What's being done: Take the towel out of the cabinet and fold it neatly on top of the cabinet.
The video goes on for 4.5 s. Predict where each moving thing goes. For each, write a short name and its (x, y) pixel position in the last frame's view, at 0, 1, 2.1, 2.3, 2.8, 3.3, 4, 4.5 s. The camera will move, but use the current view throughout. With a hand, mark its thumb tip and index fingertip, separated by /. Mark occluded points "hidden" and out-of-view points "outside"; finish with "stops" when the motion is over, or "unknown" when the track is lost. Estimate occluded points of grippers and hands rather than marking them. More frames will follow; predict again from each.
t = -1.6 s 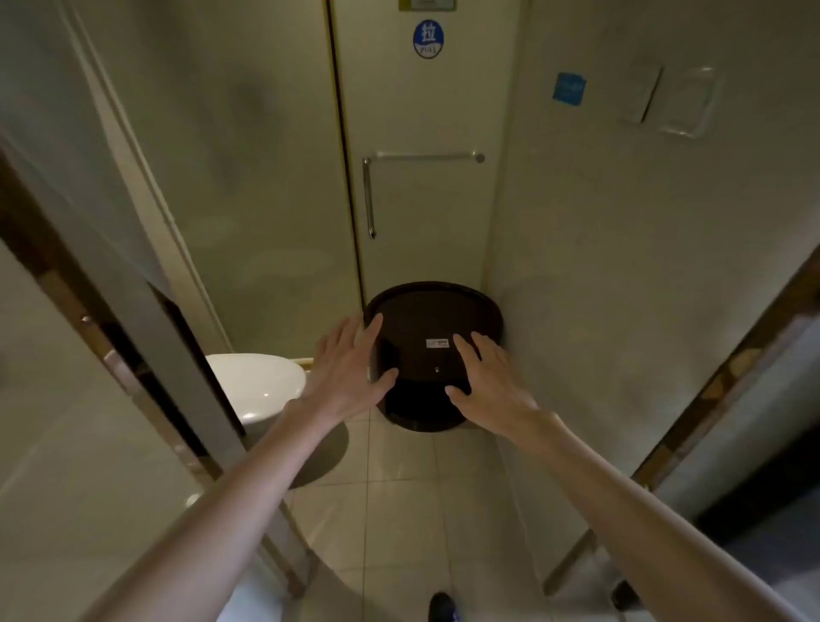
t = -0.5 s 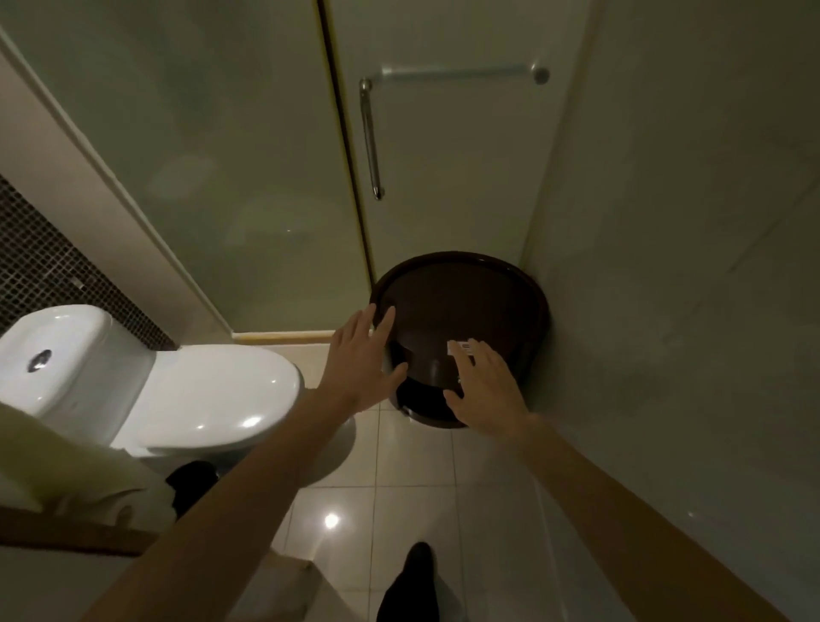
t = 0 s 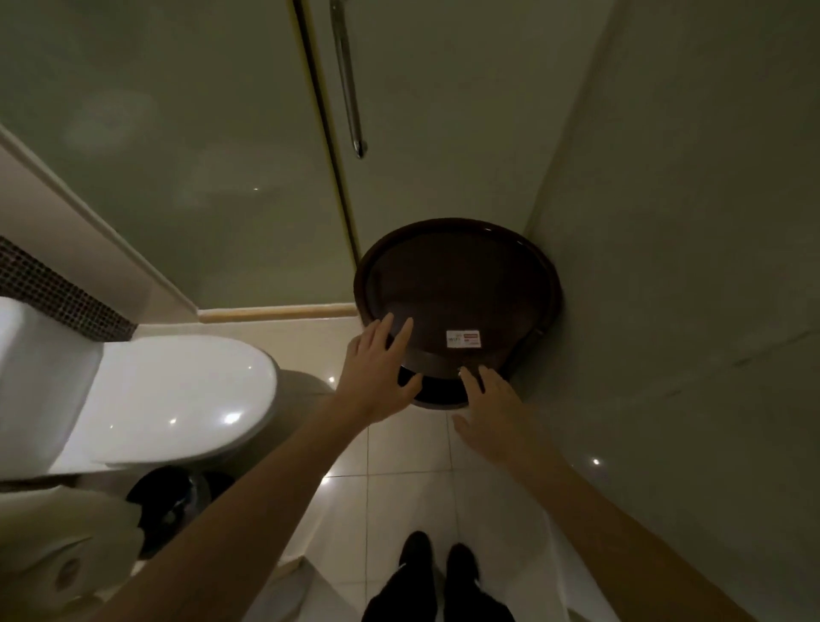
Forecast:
dark wooden cabinet drawer: (442, 365) (447, 365) (449, 378) (448, 383) (449, 391) (450, 401) (452, 415) (451, 424)
left hand: (421, 371)/(407, 314) (452, 330)/(451, 306) stops
right hand: (449, 414)/(462, 365) (454, 381)/(453, 372) (458, 403)/(458, 403) (457, 412)/(457, 411) (458, 424)/(457, 419) (460, 438)/(459, 432) (465, 442)/(463, 445) (467, 452)/(464, 453)

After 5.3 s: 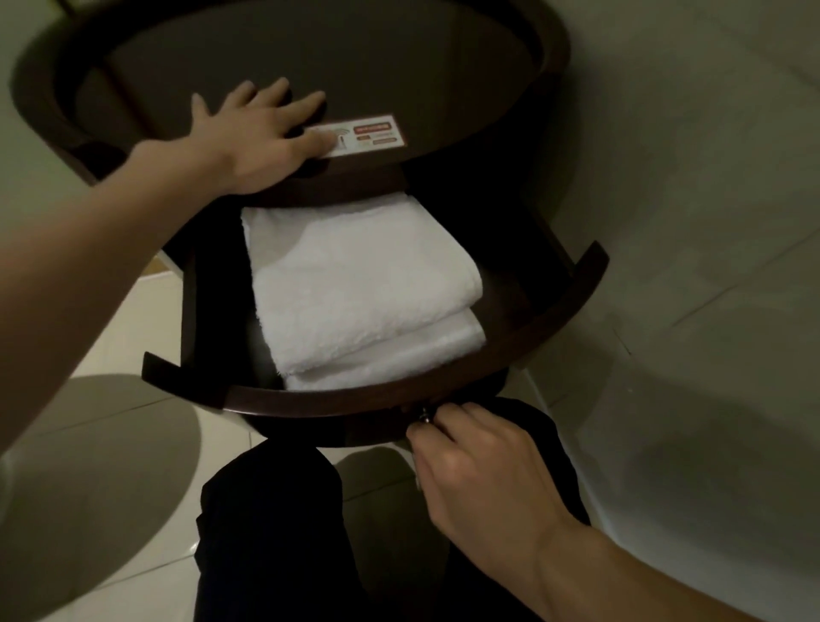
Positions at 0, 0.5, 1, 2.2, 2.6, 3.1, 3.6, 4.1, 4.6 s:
dark wooden cabinet drawer: (378, 398) (374, 397) (385, 364) stops
white folded towel: (359, 280) (359, 280) (359, 280) (353, 280) (355, 262) (308, 81) outside (315, 89) (322, 96)
left hand: (331, 136)/(319, 93) (333, 135)/(320, 95) (332, 136)/(318, 99) (369, 346)/(370, 255) (336, 295)/(341, 214) outside outside (327, 134)/(309, 42) (348, 163)/(337, 79)
right hand: (432, 467)/(423, 458) (398, 509)/(419, 485) (383, 337)/(410, 349) (401, 321)/(366, 270) (379, 274)/(360, 239) outside outside (370, 129)/(343, 67) (359, 169)/(351, 73)

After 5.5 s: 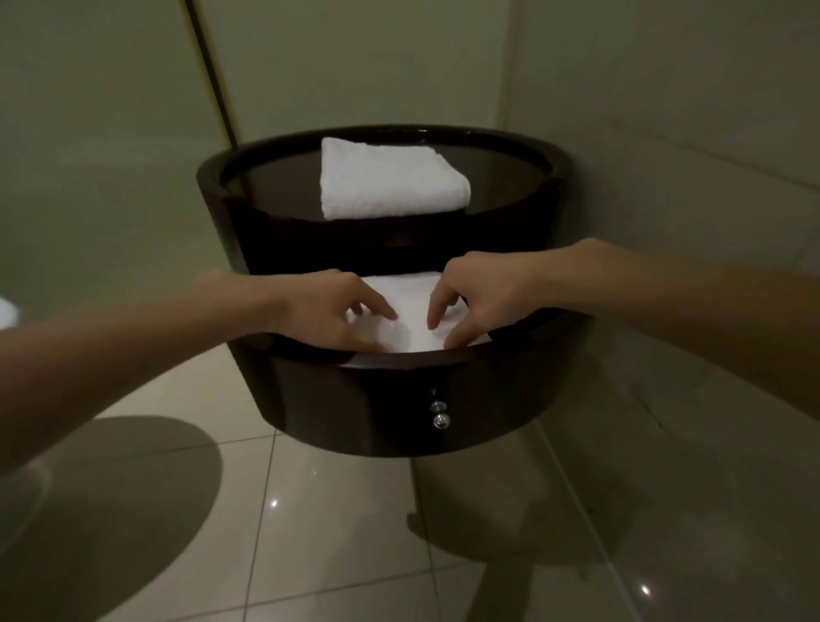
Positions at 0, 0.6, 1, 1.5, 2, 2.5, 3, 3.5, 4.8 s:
white folded towel: (410, 314) (403, 315) (396, 318) (405, 260) (396, 210) (365, 31) (370, 135) (380, 134) (384, 133)
left hand: (389, 344)/(405, 317) (386, 346)/(413, 306) (377, 342)/(406, 300) (373, 281)/(387, 246) (372, 171)/(386, 142) outside (367, 168)/(364, 130) (406, 203)/(393, 123) (404, 290)/(419, 219)
right hand: (439, 342)/(425, 327) (435, 347)/(408, 312) (427, 344)/(404, 308) (426, 254)/(414, 240) (421, 182)/(416, 150) outside (406, 164)/(394, 133) (398, 195)/(394, 124) (424, 279)/(401, 228)

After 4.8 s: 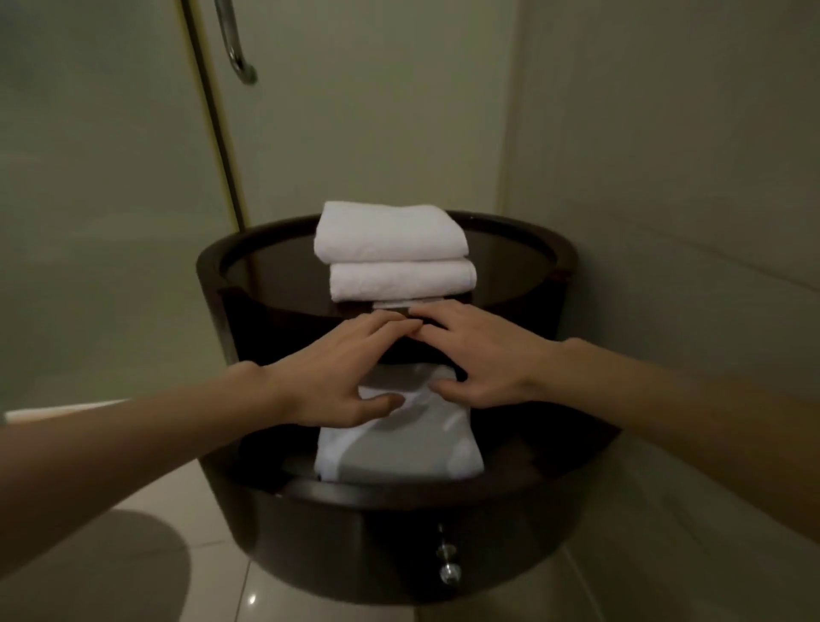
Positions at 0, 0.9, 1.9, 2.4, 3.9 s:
white folded towel: (400, 432) (395, 424) (406, 382) (410, 364) (389, 205)
left hand: (406, 396)/(423, 317) (366, 473)/(405, 411) (375, 412)/(394, 373) (374, 322)/(377, 311) (368, 228)/(368, 194)
right hand: (428, 380)/(404, 324) (434, 473)/(408, 430) (438, 363)/(425, 361) (432, 307)/(420, 297) (438, 250)/(421, 216)

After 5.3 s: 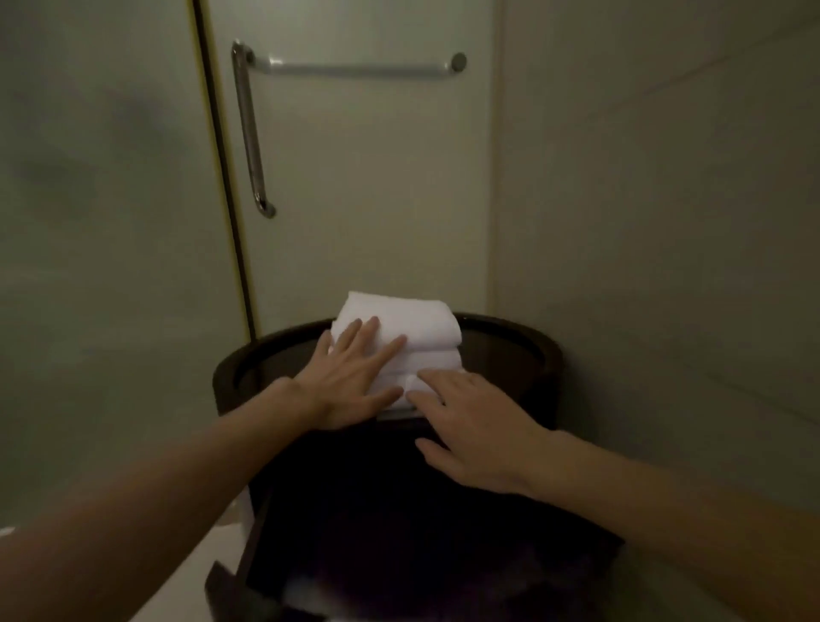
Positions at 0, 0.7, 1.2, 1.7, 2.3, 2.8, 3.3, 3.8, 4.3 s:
dark wooden cabinet drawer: (410, 551) (410, 551) outside (410, 615) (403, 569) (402, 521) (399, 500) (396, 493) (388, 481)
left hand: (400, 386)/(401, 331) (402, 410)/(403, 358) (404, 413)/(404, 360) (404, 415)/(404, 361) (407, 412)/(406, 368) (409, 411)/(405, 372) (412, 415)/(406, 374) (408, 417)/(405, 373) (386, 410)/(402, 351)
right hand: (417, 440)/(412, 395) (438, 545)/(425, 505) outside/(422, 552) outside/(422, 549) (430, 551)/(415, 488) (417, 483)/(413, 418) (415, 461)/(417, 418) (420, 457)/(425, 425) (418, 436)/(420, 410)

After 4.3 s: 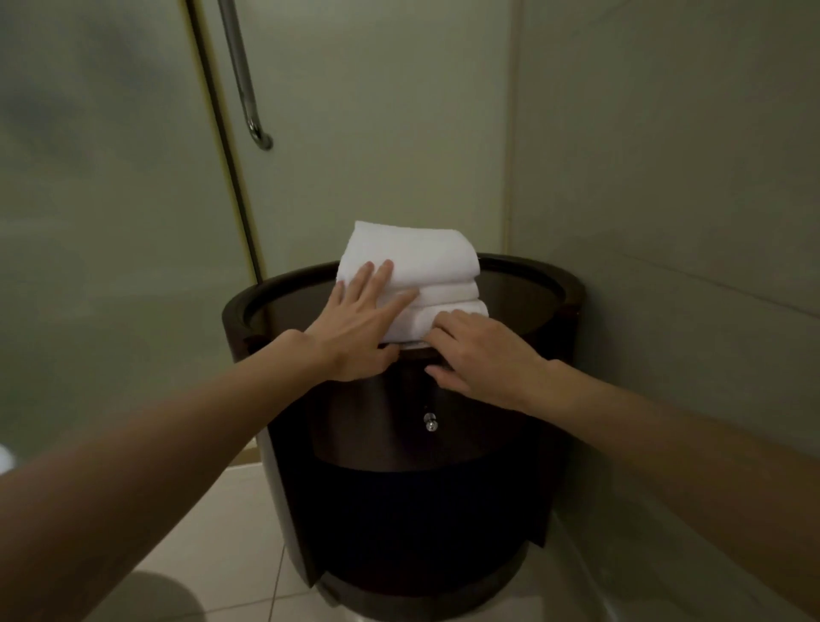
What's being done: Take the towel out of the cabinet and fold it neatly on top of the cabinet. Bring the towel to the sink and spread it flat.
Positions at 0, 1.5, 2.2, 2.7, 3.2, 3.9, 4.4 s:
white folded towel: (420, 322) (403, 313) (398, 295) (326, 99) hidden hidden hidden
white folded towel: (430, 294) (403, 293) (396, 276) (329, 96) outside hidden hidden
white folded towel: (410, 257) (406, 254) (395, 226) outside outside hidden hidden
left hand: (398, 343)/(414, 282) (380, 313)/(391, 250) (379, 301)/(384, 233) (294, 129)/(314, 67) unknown
right hand: (433, 368)/(434, 342) (425, 310)/(412, 256) (413, 313)/(411, 238) (340, 122)/(346, 59) unknown

